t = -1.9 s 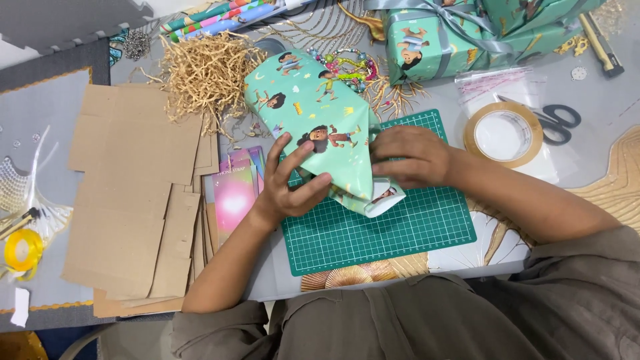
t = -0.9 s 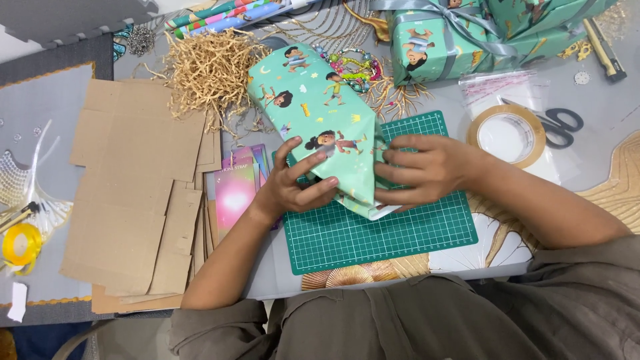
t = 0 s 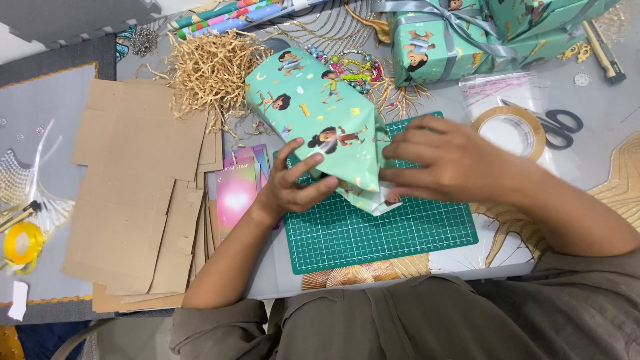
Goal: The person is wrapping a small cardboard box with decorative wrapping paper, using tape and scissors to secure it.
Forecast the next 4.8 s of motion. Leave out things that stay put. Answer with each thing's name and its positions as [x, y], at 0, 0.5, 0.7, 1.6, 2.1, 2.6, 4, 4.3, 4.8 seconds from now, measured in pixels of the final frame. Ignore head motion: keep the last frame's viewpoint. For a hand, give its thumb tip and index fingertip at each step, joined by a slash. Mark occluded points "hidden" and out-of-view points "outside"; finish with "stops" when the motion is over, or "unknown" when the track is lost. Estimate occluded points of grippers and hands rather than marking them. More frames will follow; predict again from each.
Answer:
box in mint-green cartoon wrapping paper: [318, 120] [318, 120] [319, 117] [336, 113] [336, 110] [334, 112] [334, 112] [332, 112] [340, 125]
left hand: [334, 174]/[338, 179] [340, 176]/[322, 180] [350, 179]/[335, 177] [355, 182]/[358, 166] [355, 227]/[350, 200] [351, 222]/[342, 202] [360, 226]/[355, 214] [344, 230]/[349, 215] [397, 184]/[418, 171]
right hand: [385, 195]/[387, 178] [381, 176]/[375, 161] [368, 161]/[358, 147] [396, 209]/[407, 180] [406, 185]/[393, 179] [401, 193]/[387, 184] [376, 222]/[383, 206] [381, 221]/[386, 210] [449, 202]/[438, 200]

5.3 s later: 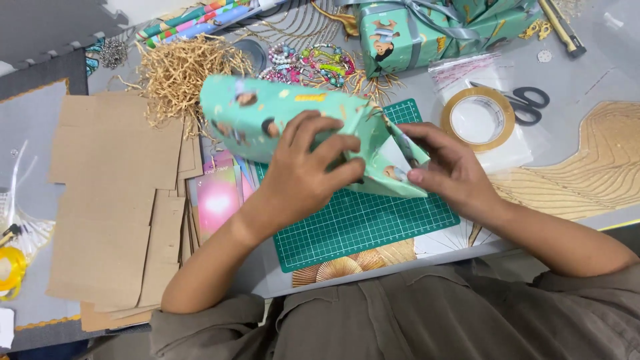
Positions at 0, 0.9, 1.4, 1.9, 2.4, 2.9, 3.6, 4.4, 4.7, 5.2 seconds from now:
box in mint-green cartoon wrapping paper: [298, 125] [300, 137] [318, 138] [318, 137] [321, 140] [320, 137] [319, 138] [308, 114] [304, 102] [301, 99]
left hand: [360, 155]/[355, 163] [331, 222]/[330, 219] [339, 223]/[334, 230] [350, 247]/[352, 234] [350, 245]/[353, 256] [357, 245]/[350, 246] [360, 230]/[355, 233] [343, 199]/[341, 207] [338, 193]/[334, 191] [338, 179]/[336, 183]
right hand: [409, 174]/[398, 128] [370, 221]/[364, 212] [370, 232]/[369, 230] [379, 224]/[370, 230] [369, 227]/[367, 232] [367, 231]/[367, 243] [367, 243]/[367, 247] [356, 223]/[356, 225] [349, 196]/[342, 185] [344, 189]/[347, 192]

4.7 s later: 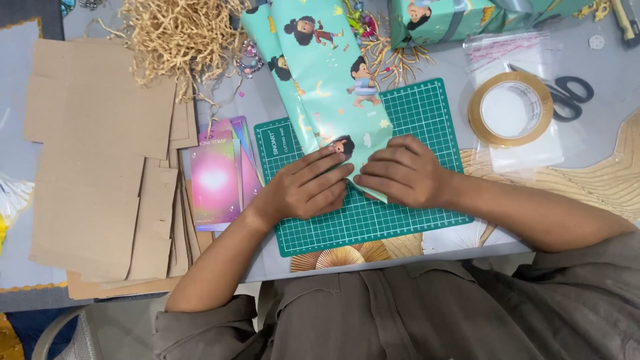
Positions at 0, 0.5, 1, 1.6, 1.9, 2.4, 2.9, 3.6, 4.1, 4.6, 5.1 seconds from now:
left hand: [351, 188]/[346, 184] [352, 170]/[349, 174] [346, 169]/[368, 150] [344, 184]/[370, 172] [352, 169]/[359, 161] [339, 158]/[355, 154] [341, 161]/[358, 154] [343, 161]/[352, 155] [331, 160]/[347, 145] [345, 162]/[369, 145] [346, 150]/[346, 150]
right hand: [362, 190]/[355, 177] [356, 181]/[359, 185] [361, 184]/[361, 184] [373, 194]/[369, 185] [371, 197]/[362, 178] [362, 185]/[360, 182] [365, 190]/[356, 191] [366, 187]/[367, 186] [359, 195]/[353, 196] [366, 193]/[374, 193] [362, 170]/[361, 168]

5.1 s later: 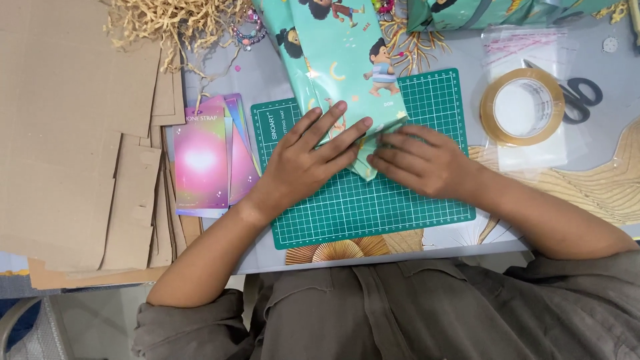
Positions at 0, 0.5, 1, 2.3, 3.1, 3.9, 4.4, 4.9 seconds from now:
left hand: [358, 140]/[357, 141] [358, 144]/[349, 147] [355, 146]/[345, 153] [335, 160]/[341, 125] [326, 148]/[323, 154] [326, 150]/[321, 139] [330, 141]/[330, 119] [327, 142]/[325, 107]
right hand: [373, 163]/[371, 160] [368, 165]/[373, 148] [377, 153]/[380, 139] [363, 166]/[359, 158] [375, 203]/[366, 185] [370, 166]/[368, 173] [366, 178]/[372, 185] [363, 178]/[373, 182]

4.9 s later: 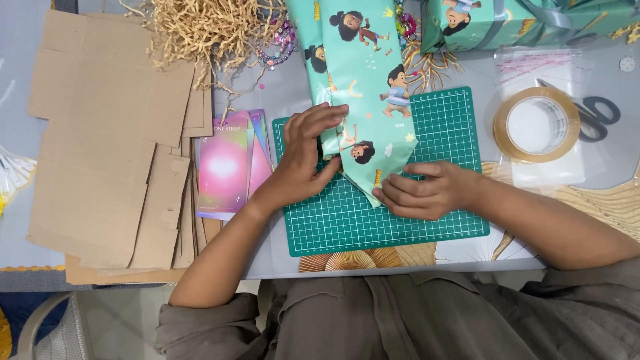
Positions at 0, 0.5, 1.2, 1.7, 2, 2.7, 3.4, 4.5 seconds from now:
box in mint-green cartoon wrapping paper: [353, 77] [355, 77] [357, 62] [361, 60] [359, 64] [366, 64] [363, 60] [364, 56]
left hand: [342, 154]/[341, 120] [338, 174]/[342, 162] [338, 165]/[354, 148] [314, 155]/[312, 162] [339, 160]/[342, 160] [346, 150]/[321, 130] [352, 136]/[372, 117] [379, 153]/[372, 168]
right hand: [376, 188]/[385, 193] [392, 182]/[382, 171] [388, 181]/[391, 180] [391, 176]/[385, 171] [386, 178]/[388, 181] [383, 168]/[387, 171] [377, 169]/[377, 169] [388, 185]/[385, 176]

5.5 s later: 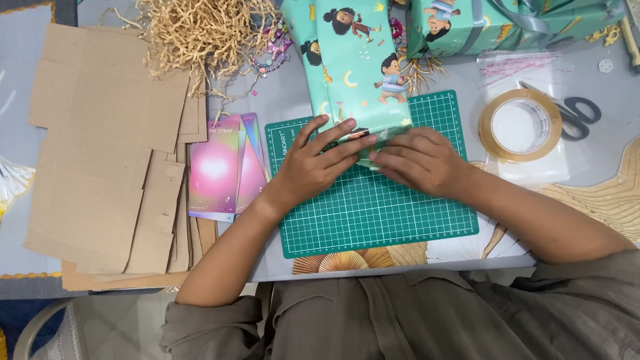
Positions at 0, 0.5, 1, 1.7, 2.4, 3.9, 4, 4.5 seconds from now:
left hand: [367, 156]/[365, 151] [360, 165]/[351, 158] [363, 163]/[360, 161] [365, 181]/[354, 158] [362, 173]/[360, 132] [363, 153]/[361, 152] [362, 150]/[353, 154] [363, 153]/[351, 150]
right hand: [377, 166]/[371, 154] [384, 148]/[385, 146] [373, 161]/[372, 154] [377, 175]/[359, 153] [362, 152]/[355, 114] [362, 145]/[365, 121] [380, 155]/[377, 148] [370, 152]/[376, 149]

